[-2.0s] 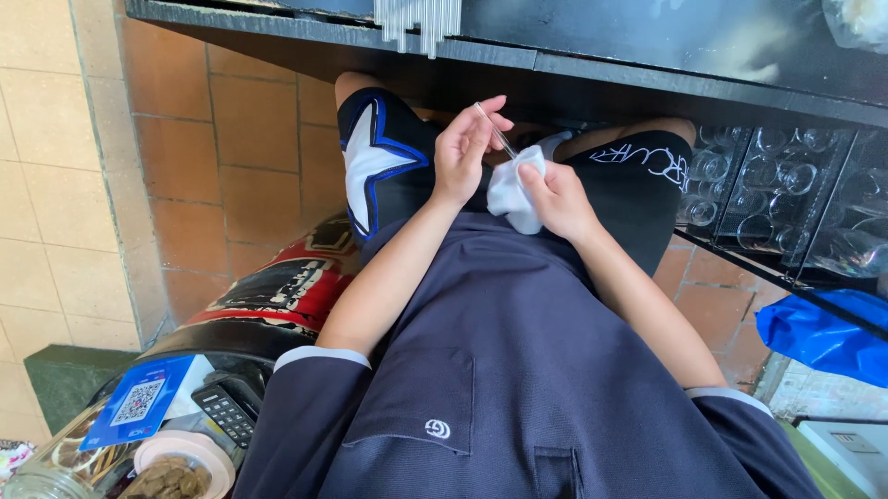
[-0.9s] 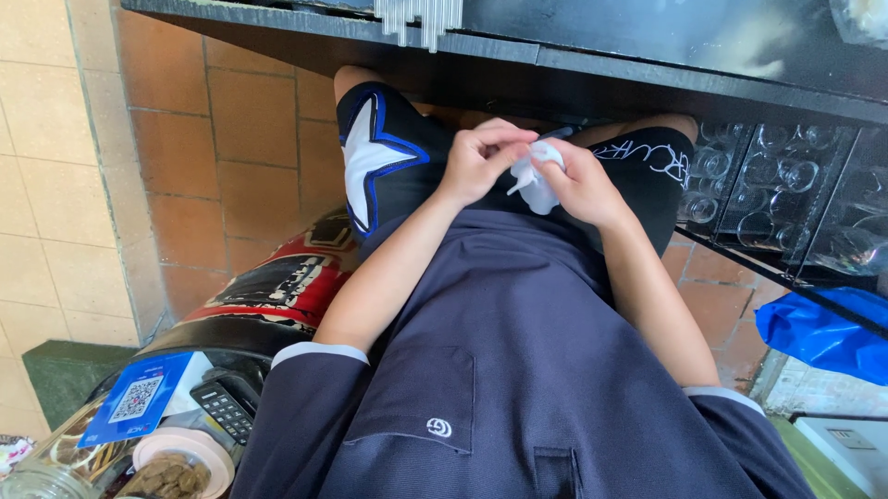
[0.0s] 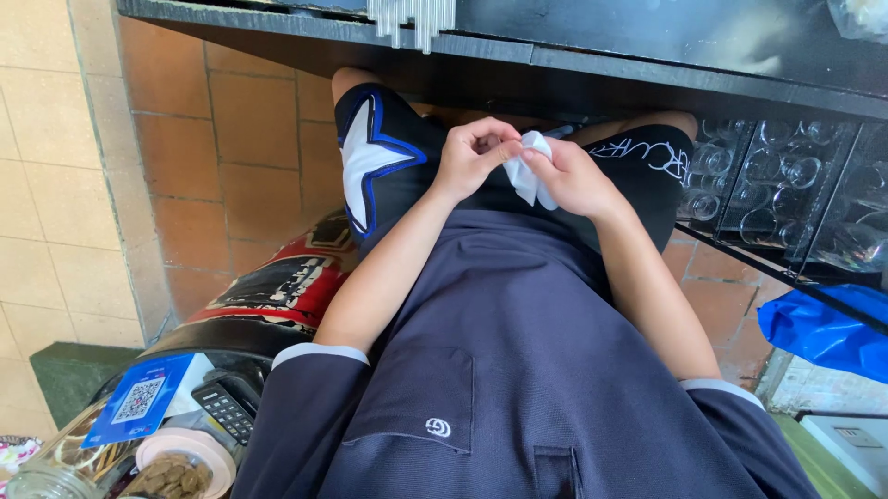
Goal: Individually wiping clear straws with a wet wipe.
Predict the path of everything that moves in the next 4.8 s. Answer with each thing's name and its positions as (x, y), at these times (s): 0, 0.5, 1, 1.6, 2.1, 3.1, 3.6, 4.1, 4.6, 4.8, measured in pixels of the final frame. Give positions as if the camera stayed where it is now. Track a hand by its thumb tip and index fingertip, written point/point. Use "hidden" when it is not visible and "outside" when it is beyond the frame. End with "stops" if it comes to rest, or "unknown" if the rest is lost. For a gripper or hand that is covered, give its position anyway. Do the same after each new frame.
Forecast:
white wet wipe: (529, 171) (550, 178) (531, 171) (618, 110) (618, 127) (600, 134) (567, 157) (625, 114) (537, 146) (589, 114)
clear straw: (524, 152) (523, 147) (521, 156) (564, 90) (584, 145) (601, 137) (587, 150) (586, 138) (574, 107) (584, 112)
left hand: (515, 144)/(515, 138) (481, 112)/(485, 102) (514, 140)/(507, 158) (499, 127)/(523, 134) (538, 171)/(542, 183) (545, 189)/(556, 190) (538, 191)/(542, 191) (537, 173)/(540, 185) (525, 157)/(535, 160) (534, 158)/(541, 170)
right hand: (524, 155)/(516, 163) (543, 155)/(535, 179) (527, 165)/(529, 168) (663, 116)/(627, 85) (644, 118)/(625, 110) (636, 119)/(599, 92) (587, 129)/(557, 130) (658, 103)/(630, 86) (549, 133)/(535, 123) (603, 93)/(580, 87)

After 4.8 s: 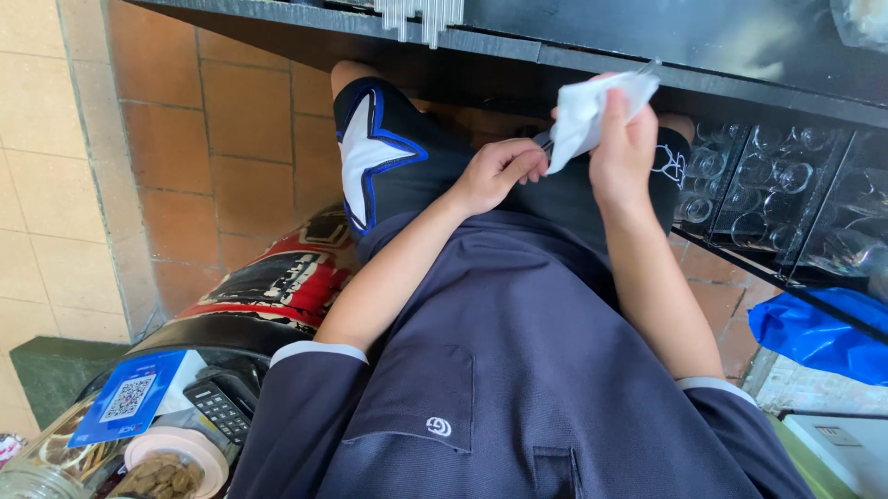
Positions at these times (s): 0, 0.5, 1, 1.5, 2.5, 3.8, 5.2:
white wet wipe: (594, 114) (641, 86) (544, 149) (543, 154) (537, 158) (558, 140) (608, 143)
clear straw: (594, 111) (418, 41) outside outside stops
clear straw: hidden hidden hidden hidden outside (580, 122) (590, 149)
left hand: (537, 156)/(543, 169) (403, 93)/(422, 112) outside/(331, 29) outside (394, 61)/(395, 66) (530, 163)/(546, 165) (535, 172)/(548, 185)
right hand: (609, 93)/(586, 86) (705, 86)/(672, 52) (592, 132)/(555, 119) (586, 139)/(551, 128) (580, 148)/(541, 130) (567, 132)/(548, 124) (650, 120)/(614, 125)

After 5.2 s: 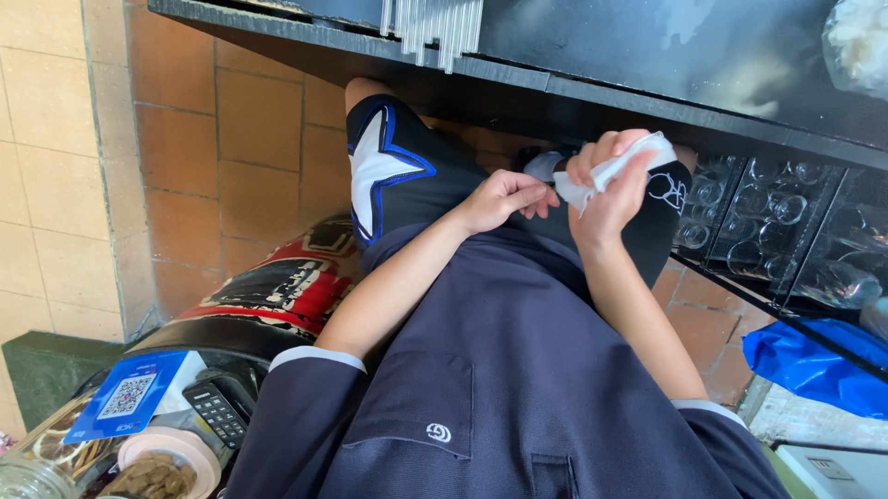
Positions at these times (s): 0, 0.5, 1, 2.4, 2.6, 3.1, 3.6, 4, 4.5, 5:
white wet wipe: (615, 166) (574, 166) (569, 166) (602, 151) (560, 168) (564, 175) (576, 156) (617, 127) (563, 150) (538, 152)
clear straw: (597, 171) (588, 141) (582, 139) (581, 154) (563, 165) (580, 159) (591, 147) (596, 154) (585, 135) (573, 134)
left hand: (542, 190)/(554, 203) (536, 180)/(544, 194) (539, 181)/(544, 184) (537, 181)/(547, 178) (540, 186)/(544, 187) (542, 199)/(550, 197) (541, 188)/(549, 184) (540, 191)/(538, 185) (536, 175)/(545, 181) (533, 174)/(538, 171)
right hand: (656, 146)/(621, 150) (593, 145)/(569, 124) (582, 148)/(561, 133) (653, 155)/(630, 124) (587, 163)/(572, 144) (576, 160)/(563, 163) (618, 134)/(592, 138) (646, 114)/(619, 115) (589, 134)/(572, 136) (555, 149)/(542, 147)

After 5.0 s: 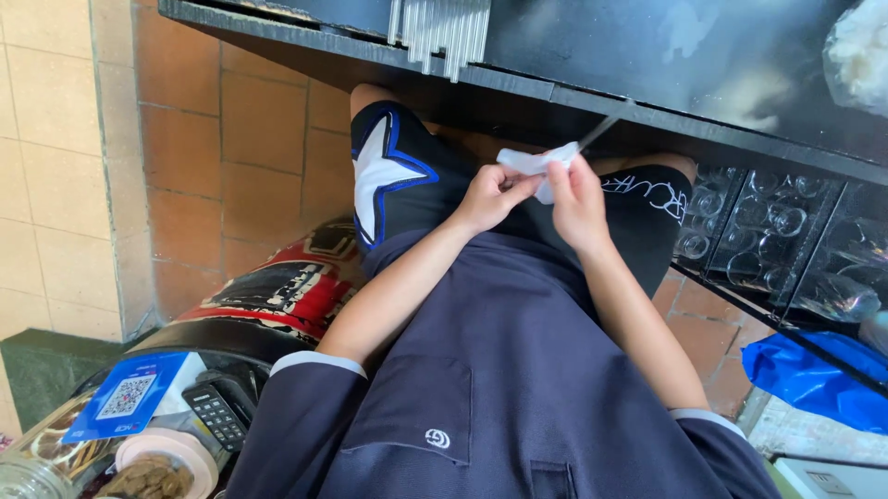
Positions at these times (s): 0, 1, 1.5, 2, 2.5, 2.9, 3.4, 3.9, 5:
white wet wipe: (541, 165) (601, 152) (561, 180) (542, 201) (530, 213) (525, 215) (530, 202) stops
clear straw: (576, 148) (586, 164) (587, 161) (546, 170) (525, 179) (520, 184) (536, 187) (519, 181) (535, 190)
left hand: (536, 186)/(540, 183) (539, 192)/(543, 184) (534, 191)/(541, 177) (505, 159)/(528, 161) (494, 155)/(500, 131) (489, 148)/(495, 134) (519, 173)/(521, 164) (484, 142)/(496, 130) (517, 166)/(521, 157)
right hand: (558, 163)/(545, 160) (636, 142)/(615, 134) (571, 171)/(567, 165) (550, 187)/(531, 169) (531, 196)/(509, 197) (528, 197)/(512, 195) (534, 183)/(521, 181) (533, 193)/(521, 208) (532, 192)/(515, 202)

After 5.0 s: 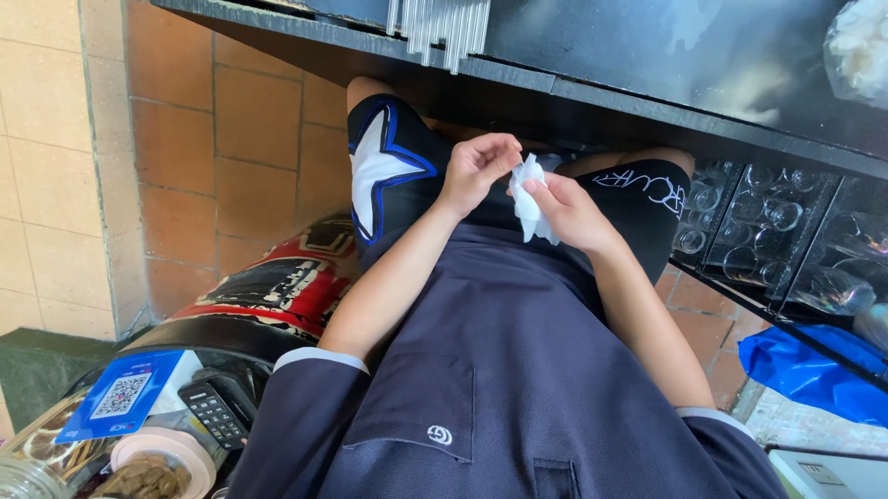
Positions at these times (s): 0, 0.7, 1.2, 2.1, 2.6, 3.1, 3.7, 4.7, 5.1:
white wet wipe: (530, 198) (535, 207) (521, 197) (535, 201) (535, 194) (536, 192) (546, 184) stops
clear straw: (531, 180) (517, 170) (521, 170) (525, 168) (528, 165) (542, 174) (438, 104) (386, 4) (386, 4)
left hand: (514, 156)/(518, 147) (483, 130)/(498, 116) (492, 137)/(502, 121) (490, 134)/(500, 119) (491, 133)/(500, 120) (528, 166)/(532, 160) (383, 109)/(389, 100) (371, 52)/(361, 27) outside
right hand: (529, 182)/(511, 192) (532, 191)/(510, 198) (525, 186)/(508, 179) (533, 183)/(521, 196) (541, 175)/(522, 180) (534, 172)/(522, 176) (556, 169)/(532, 178) (568, 164)/(538, 166) (576, 161)/(548, 147)

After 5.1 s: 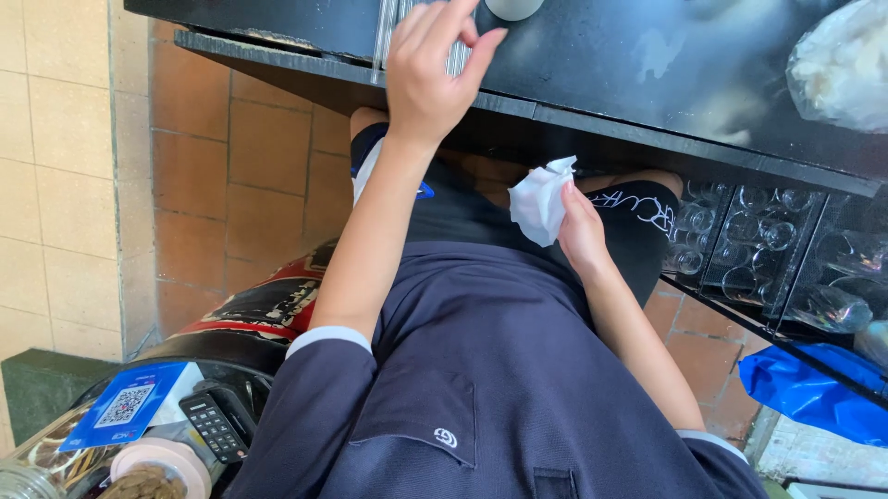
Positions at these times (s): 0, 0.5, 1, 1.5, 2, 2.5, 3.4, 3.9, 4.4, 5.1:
white wet wipe: (540, 201) (539, 201) (551, 176) (590, 161) (594, 180) (569, 190) (573, 185) (566, 188) (559, 191) (593, 190)
clear straw: hidden (494, 30) (563, 171) (576, 176) (574, 193) (561, 196) (562, 195) (558, 196) (558, 191) (577, 202)
left hand: (494, 28)/(477, 8) (486, 69)/(502, 44) (533, 213)/(528, 192) (530, 207)/(541, 205) (537, 226)/(540, 218) (525, 198)/(534, 194) (521, 200)/(533, 196) (525, 199)/(533, 196) (523, 200)/(530, 195) (536, 218)/(544, 221)
right hand: (569, 181)/(543, 169) (571, 181)/(541, 170) (569, 185)/(544, 157) (599, 162)/(580, 147) (608, 166)/(581, 154) (584, 175)/(558, 189) (580, 175)/(559, 178) (569, 180)/(556, 190) (563, 181)/(555, 162) (609, 171)/(591, 179)

